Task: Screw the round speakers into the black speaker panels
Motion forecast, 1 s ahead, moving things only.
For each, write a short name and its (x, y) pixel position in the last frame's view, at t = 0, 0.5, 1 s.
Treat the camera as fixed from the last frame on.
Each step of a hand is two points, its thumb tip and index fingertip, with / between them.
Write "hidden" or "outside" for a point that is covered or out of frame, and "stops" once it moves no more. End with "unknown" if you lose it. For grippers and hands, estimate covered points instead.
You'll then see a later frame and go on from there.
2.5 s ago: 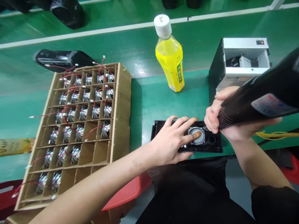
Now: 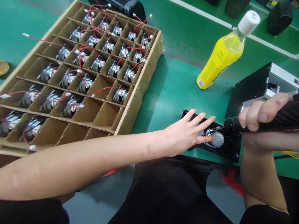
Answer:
black electric screwdriver: (273, 118) (266, 122) (275, 134)
left hand: (191, 142)/(214, 138) (206, 156)/(214, 138) (208, 132)/(212, 134)
right hand: outside/(270, 99) outside/(274, 104) outside

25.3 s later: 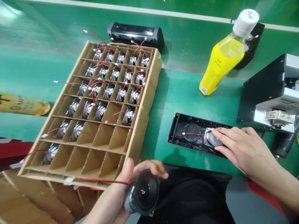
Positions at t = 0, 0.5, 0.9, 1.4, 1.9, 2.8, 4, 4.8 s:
round speaker with red wire: (214, 138) (214, 138) (214, 139) (213, 139) (213, 138) (214, 138) (225, 142) (225, 142)
round speaker with red wire: (143, 193) (168, 166) (183, 150) (199, 134) (192, 133) (194, 134) (197, 145) (191, 134)
right hand: (217, 144)/(212, 131) (192, 138)/(194, 131) (205, 132)/(207, 132) (219, 142)/(217, 139) (217, 142)/(216, 140) (223, 141)/(220, 138) (215, 137)/(216, 144) (231, 126)/(233, 123)

